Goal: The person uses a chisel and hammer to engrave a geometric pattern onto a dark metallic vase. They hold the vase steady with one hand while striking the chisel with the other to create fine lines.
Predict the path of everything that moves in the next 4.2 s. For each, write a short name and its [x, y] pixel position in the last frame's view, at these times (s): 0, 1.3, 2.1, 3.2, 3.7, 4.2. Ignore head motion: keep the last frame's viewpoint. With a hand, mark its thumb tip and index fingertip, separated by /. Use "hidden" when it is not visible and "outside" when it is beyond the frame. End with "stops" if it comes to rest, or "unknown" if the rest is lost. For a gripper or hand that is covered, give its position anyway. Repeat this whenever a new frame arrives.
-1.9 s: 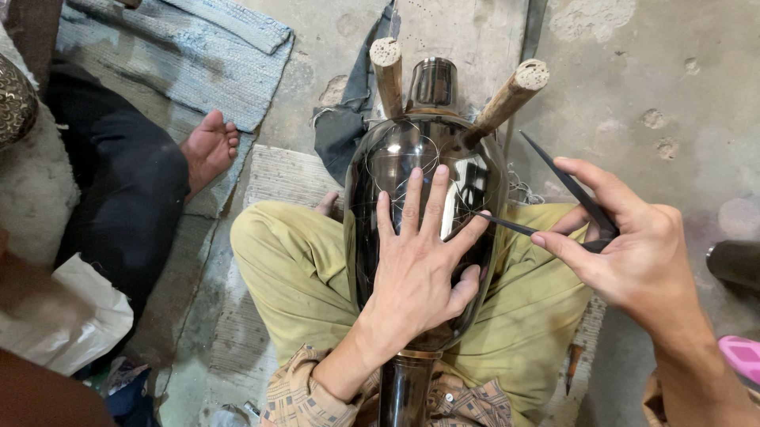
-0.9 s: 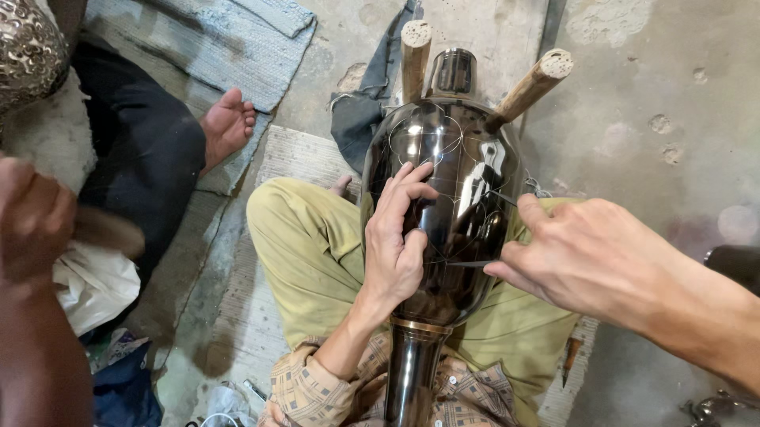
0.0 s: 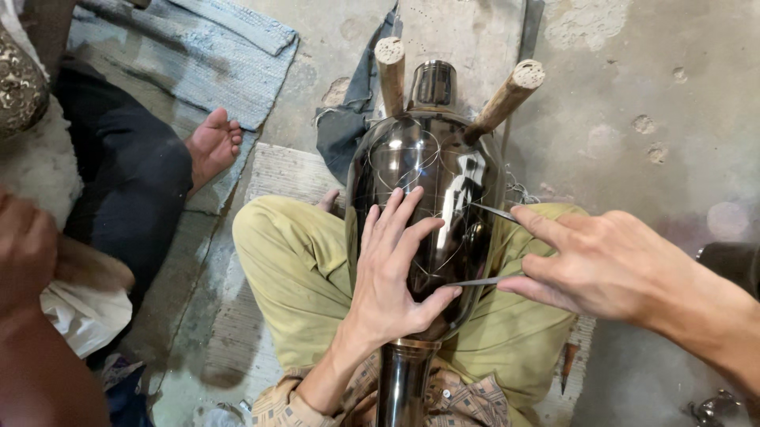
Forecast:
black metal divider compass: [513, 249] [505, 245] [501, 247] [520, 251] [517, 248] [494, 247]
left hand: [455, 291]/[437, 220] [439, 302]/[431, 218] [432, 302]/[432, 227] unknown
right hand: [515, 293]/[547, 268] [497, 289]/[535, 268] [491, 291]/[539, 270] [527, 290]/[576, 258] [519, 291]/[558, 257] [485, 288]/[537, 273]

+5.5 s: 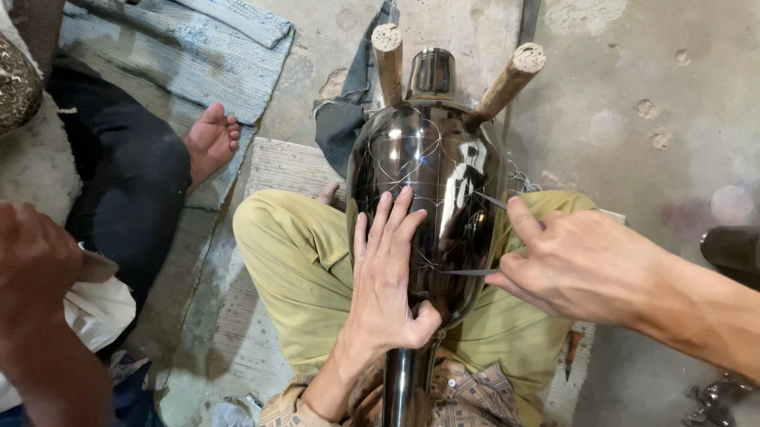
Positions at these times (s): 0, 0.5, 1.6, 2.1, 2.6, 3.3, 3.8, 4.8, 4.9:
black metal divider compass: [501, 241] [503, 241] [528, 239] [527, 240] [532, 236] [584, 214] [538, 220] [577, 205] [577, 205]
left hand: [425, 304]/[418, 209] [427, 305]/[423, 214] [426, 301]/[427, 211] [426, 302]/[426, 210] [431, 303]/[427, 212] [409, 261]/[386, 193] [364, 206]/[342, 168] [467, 263]/[467, 231] [478, 266]/[483, 227]
right hand: [494, 286]/[545, 266] [499, 284]/[544, 268] [529, 279]/[576, 241] [528, 283]/[570, 249] [540, 274]/[588, 240] [578, 247]/[576, 247] [546, 216]/[518, 208] [546, 231]/[594, 166] [545, 230]/[587, 166]

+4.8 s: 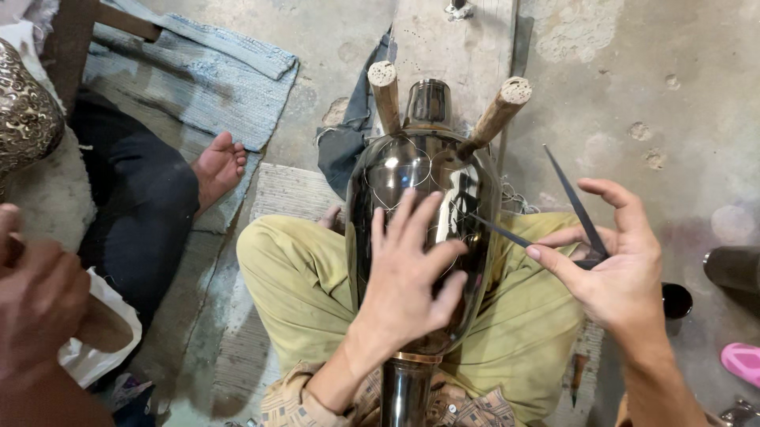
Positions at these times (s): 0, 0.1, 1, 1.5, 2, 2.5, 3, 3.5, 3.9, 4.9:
black metal divider compass: [564, 223] [563, 223] [558, 218] [558, 220] [537, 215] [493, 254] [487, 256] [505, 257] stops
left hand: [459, 280]/[458, 249] [470, 283]/[474, 245] [469, 283]/[475, 222] [469, 283]/[476, 223] [457, 277]/[459, 229] [392, 268]/[404, 229] [392, 269]/[405, 231] [445, 297]/[420, 235] [449, 294]/[419, 237] [444, 298]/[418, 238]
right hand: [535, 249]/[578, 186] [534, 248]/[571, 186] [532, 238]/[546, 174] [531, 240]/[543, 175] [525, 238]/[519, 170] [482, 301]/[510, 266] [472, 298]/[517, 274] [506, 297]/[528, 270] [510, 299]/[538, 272] [507, 300]/[540, 274]

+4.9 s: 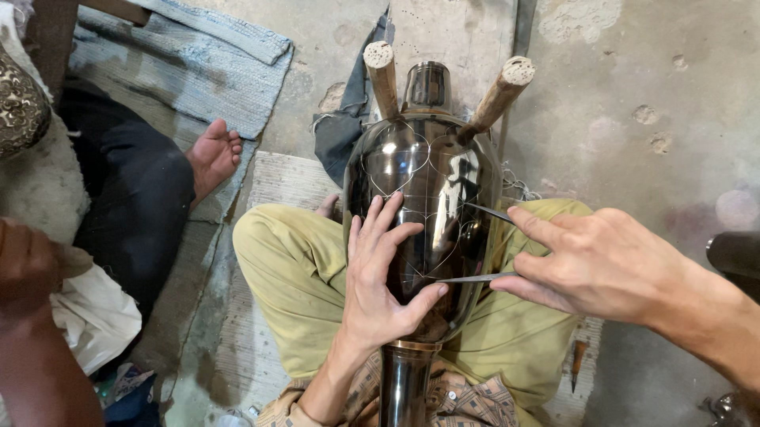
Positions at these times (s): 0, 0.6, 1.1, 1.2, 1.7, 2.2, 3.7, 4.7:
black metal divider compass: [508, 248] [490, 248] [504, 247] [502, 246] [486, 249] [503, 252] [531, 249] [559, 219]
left hand: [443, 289]/[416, 228] [436, 298]/[417, 229] [422, 307]/[431, 230] [417, 304]/[432, 227] [407, 288]/[431, 215] [411, 281]/[446, 221] [442, 225]/[477, 200] [383, 208]/[375, 162]
right hand: [507, 291]/[541, 265] [478, 292]/[517, 268] [500, 293]/[547, 260] [497, 292]/[543, 260] [467, 291]/[520, 273] [505, 294]/[555, 258] [536, 286]/[576, 254] [548, 260]/[555, 253]

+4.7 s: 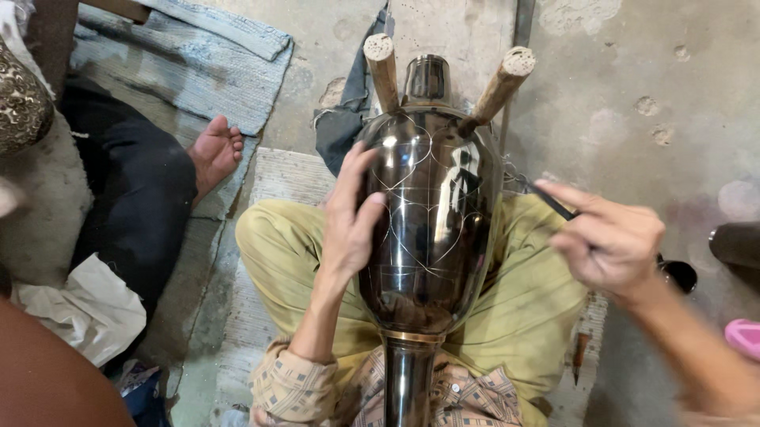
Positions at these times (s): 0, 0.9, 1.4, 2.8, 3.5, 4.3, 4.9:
dark glossy metal vase: [425, 219] [421, 218] [420, 215] [421, 216] [419, 214] [419, 215] [417, 206]
black metal divider compass: [556, 206] [488, 177] [559, 194] [540, 190] [476, 232] [506, 231] [518, 232]
left hand: [383, 197]/[376, 152] [343, 199]/[345, 186] [417, 224]/[408, 196] [468, 254]/[467, 200] [388, 230]/[401, 201] [439, 289]/[416, 204] [455, 285]/[422, 191]
right hand: [545, 246]/[551, 241] [528, 166]/[491, 195] [532, 216]/[555, 178] [526, 215]/[519, 134] [460, 275]/[507, 253] [519, 273]/[561, 239] [546, 255]/[555, 225]

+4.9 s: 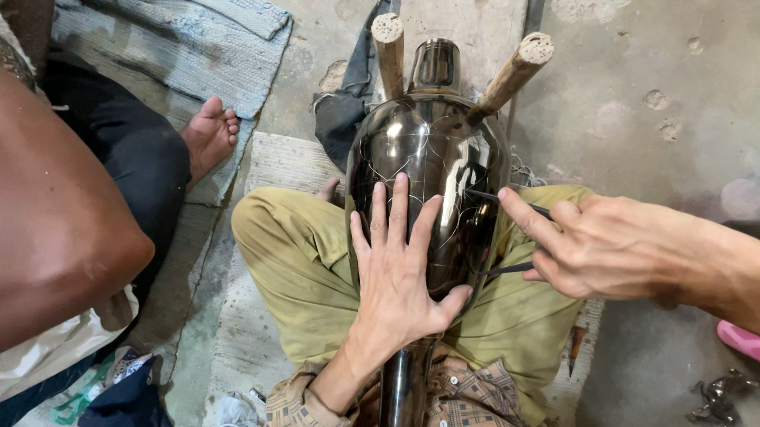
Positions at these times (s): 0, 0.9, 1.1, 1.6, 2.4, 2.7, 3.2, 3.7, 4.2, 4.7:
black metal divider compass: [527, 237] [522, 236] [519, 236] [492, 233] [508, 232] [516, 238] [521, 241] [521, 241] [521, 243] [513, 239]
left hand: [463, 292]/[433, 195] [468, 286]/[427, 196] [469, 288]/[425, 198] [466, 299]/[410, 205] [457, 292]/[413, 211] [456, 286]/[419, 217] stops
right hand: [556, 262]/[566, 231] [523, 281]/[564, 250] [519, 278]/[562, 247] [481, 271]/[525, 256] [499, 277]/[541, 258] [500, 279]/[540, 260] [508, 285]/[544, 259] [511, 284]/[549, 261] [513, 287]/[552, 262] [508, 283]/[551, 269]

